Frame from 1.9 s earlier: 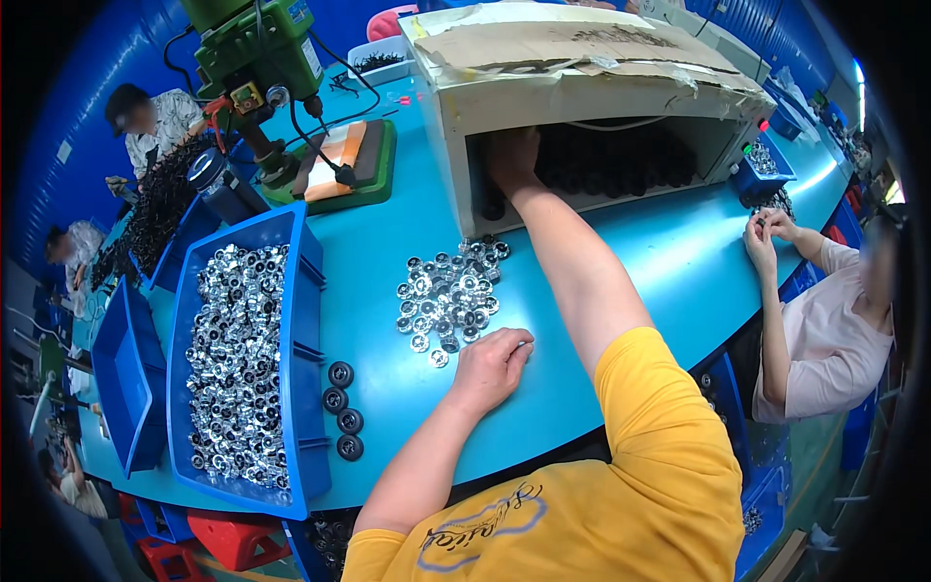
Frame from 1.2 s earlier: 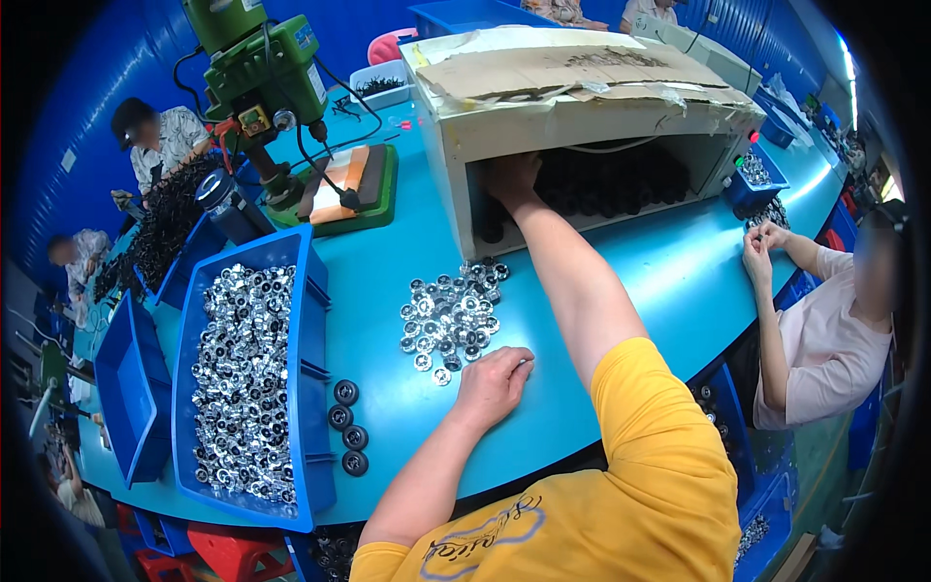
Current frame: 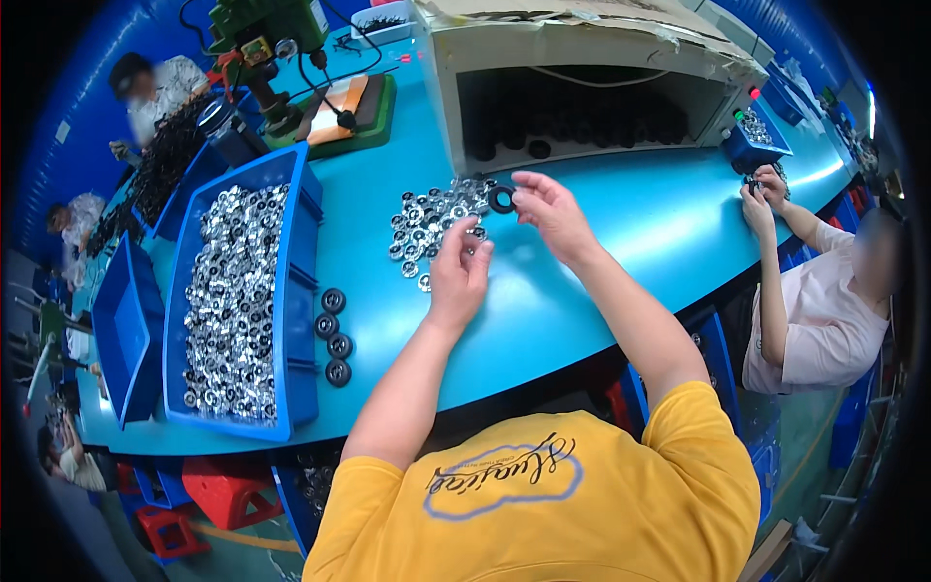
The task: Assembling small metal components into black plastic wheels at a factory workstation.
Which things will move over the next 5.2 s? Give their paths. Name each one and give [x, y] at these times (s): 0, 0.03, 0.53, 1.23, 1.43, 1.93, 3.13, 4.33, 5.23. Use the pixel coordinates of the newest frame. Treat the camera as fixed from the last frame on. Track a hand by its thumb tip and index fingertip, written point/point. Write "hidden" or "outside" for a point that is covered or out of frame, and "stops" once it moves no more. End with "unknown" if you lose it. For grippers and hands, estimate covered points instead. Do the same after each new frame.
black rubber tire: [502, 199] [502, 206] [475, 237] [484, 236] [464, 239] [448, 231] [472, 237] stops
chrome wheel hub: hidden hidden hidden hidden hidden [486, 203] [478, 241] [478, 248] [473, 242]
left hand: [491, 251]/[483, 230] [492, 251]/[482, 229] [479, 253]/[477, 246] [477, 244]/[477, 247] [464, 241]/[465, 240] [430, 233]/[441, 213] [483, 251]/[479, 219] [479, 249]/[478, 225] [471, 253]/[470, 240]
right hand: [516, 197]/[512, 181] [516, 203]/[511, 188] [491, 238]/[485, 232] [487, 243]/[487, 244] [493, 230]/[493, 233] [491, 212]/[492, 198] [487, 247]/[488, 237] [483, 252]/[486, 239] [481, 253]/[483, 244]

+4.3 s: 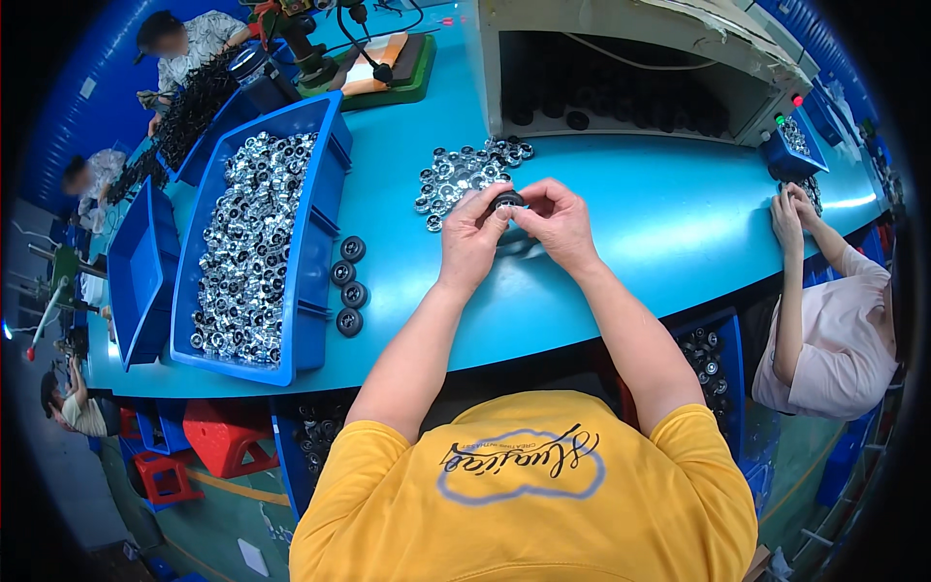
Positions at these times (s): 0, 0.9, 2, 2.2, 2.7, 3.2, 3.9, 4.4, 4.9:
chrome wheel hub: [506, 208] [503, 201] hidden hidden [521, 207] [519, 202] [522, 198] [511, 196] [512, 197]
left hand: [508, 209]/[509, 185] [499, 212]/[499, 199] [517, 225]/[521, 186] [518, 227]/[517, 183] [523, 230]/[514, 189] [520, 221]/[512, 186] stops
right hand: [511, 212]/[516, 200] [510, 214]/[513, 205] [524, 201]/[517, 196] [523, 201]/[516, 199] [521, 204]/[518, 197] [528, 197]/[522, 192] [525, 195]/[519, 183] [522, 198]/[516, 179] [526, 196]/[507, 179]

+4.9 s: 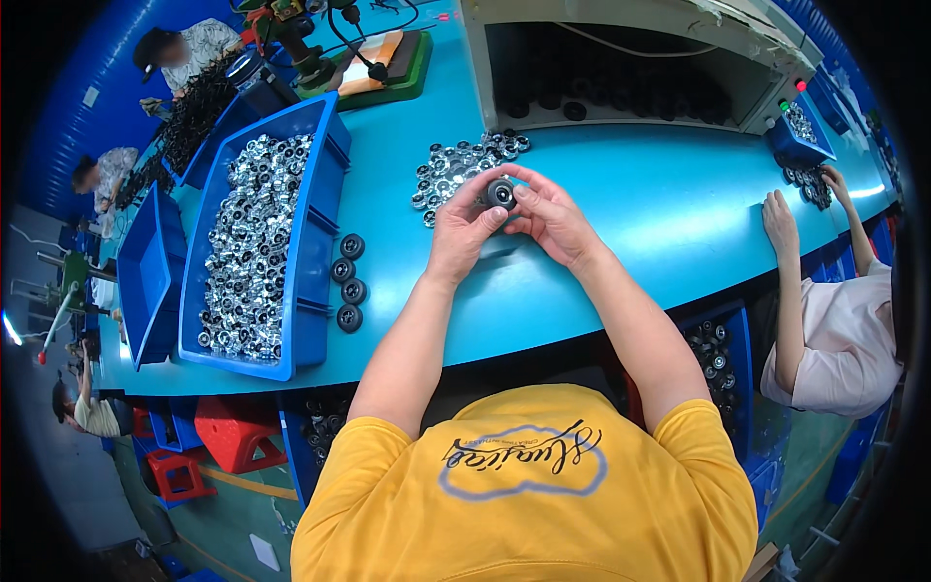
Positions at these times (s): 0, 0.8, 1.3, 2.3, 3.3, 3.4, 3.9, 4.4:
black rubber tire: [499, 194] [409, 178] [385, 194] [348, 223] stops
chrome wheel hub: [502, 192] hidden hidden [348, 222] stops
black rubber tire: [575, 109] [575, 109] [575, 109] [575, 109] [575, 109] [570, 113] [544, 137] [494, 192]
left hand: [508, 214]/[499, 172] [409, 173]/[407, 150] [398, 209]/[393, 197] [550, 279]/[532, 277] [541, 279]/[534, 272] [545, 276]/[532, 273] [517, 225]/[513, 216] [495, 206]/[496, 200]
right hand: [519, 190]/[502, 173] [539, 163]/[529, 154] [543, 160]/[536, 156] [497, 149]/[496, 142] [431, 173]/[430, 164] [520, 133]/[521, 125] [545, 153]/[549, 147] [500, 207]/[500, 203]

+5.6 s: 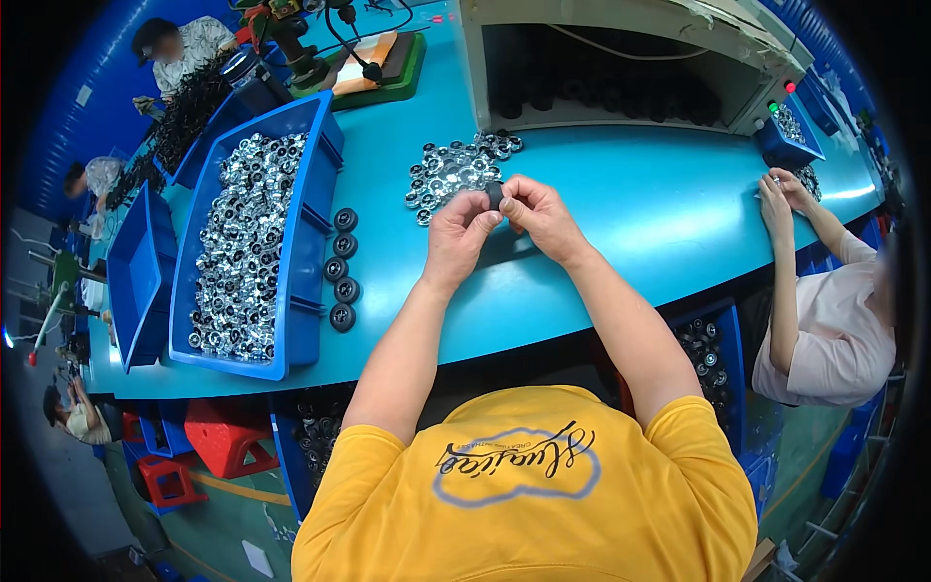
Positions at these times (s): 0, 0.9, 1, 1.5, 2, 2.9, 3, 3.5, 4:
black rubber tire: [495, 195] [463, 183] [471, 185] [485, 199] [494, 197] [500, 195] [499, 197] [495, 197] [487, 199]
chrome wheel hub: hidden [511, 156] [508, 168] hidden hidden [528, 206] stops
left hand: [501, 214]/[496, 209] [448, 188]/[467, 185] [454, 188]/[473, 185] [466, 196]/[479, 200] [495, 213]/[489, 217] [493, 212]/[492, 213] [500, 213]/[495, 214] [494, 212]/[492, 212] [490, 210]/[487, 207]
right hand: [499, 201]/[503, 211] [512, 162]/[513, 148] [509, 179]/[504, 160] [490, 217]/[496, 211] [497, 210]/[503, 211] [500, 212]/[508, 210] [501, 211]/[508, 210] [500, 210]/[501, 211] [496, 212]/[499, 214]

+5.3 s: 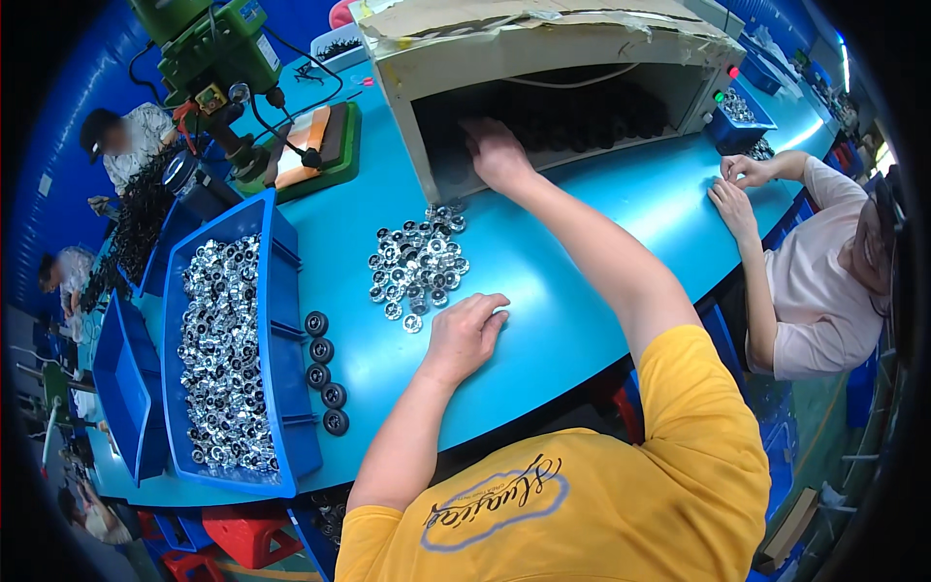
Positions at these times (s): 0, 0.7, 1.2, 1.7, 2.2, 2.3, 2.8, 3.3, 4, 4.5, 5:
black rubber tire: hidden hidden hidden hidden hidden [598, 223] [605, 201] [599, 202] [450, 276] stops
left hand: [500, 316]/[502, 305] [503, 323]/[503, 313] [499, 321]/[500, 313] [498, 314]/[497, 307] [497, 312]/[497, 305] [495, 312]/[496, 306] [495, 311]/[494, 305] [498, 311]/[497, 304] [456, 295]/[451, 283] stops
right hand: [469, 140]/[464, 128] [443, 58]/[448, 45] [436, 60]/[442, 47] [468, 168]/[463, 148] [563, 241]/[561, 213] [584, 237]/[586, 209] [600, 205]/[598, 188] [611, 204]/[610, 198] [460, 292]/[459, 282] stops

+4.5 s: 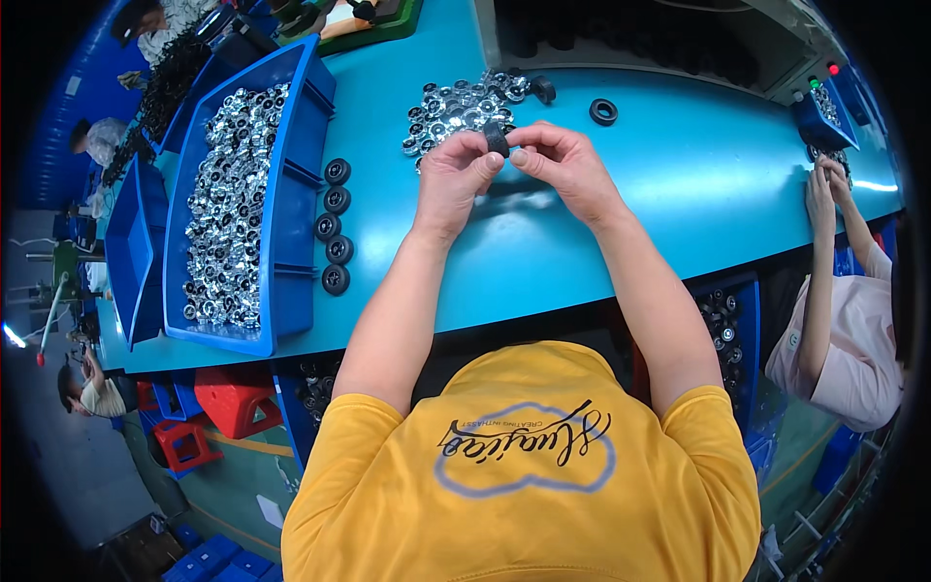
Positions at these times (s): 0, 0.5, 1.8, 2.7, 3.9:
black rubber tire: [496, 140] [498, 137] [517, 144] [458, 135] [482, 135]
chrome wheel hub: hidden hidden hidden [530, 91] [494, 141]
left hand: [498, 155]/[491, 151] [503, 155]/[497, 149] [521, 176]/[512, 142] [423, 126]/[471, 113] [455, 133]/[487, 123]
right hand: [511, 158]/[506, 147] [512, 153]/[507, 147] [529, 143]/[523, 137] [528, 100]/[525, 79] [492, 158]/[505, 132]

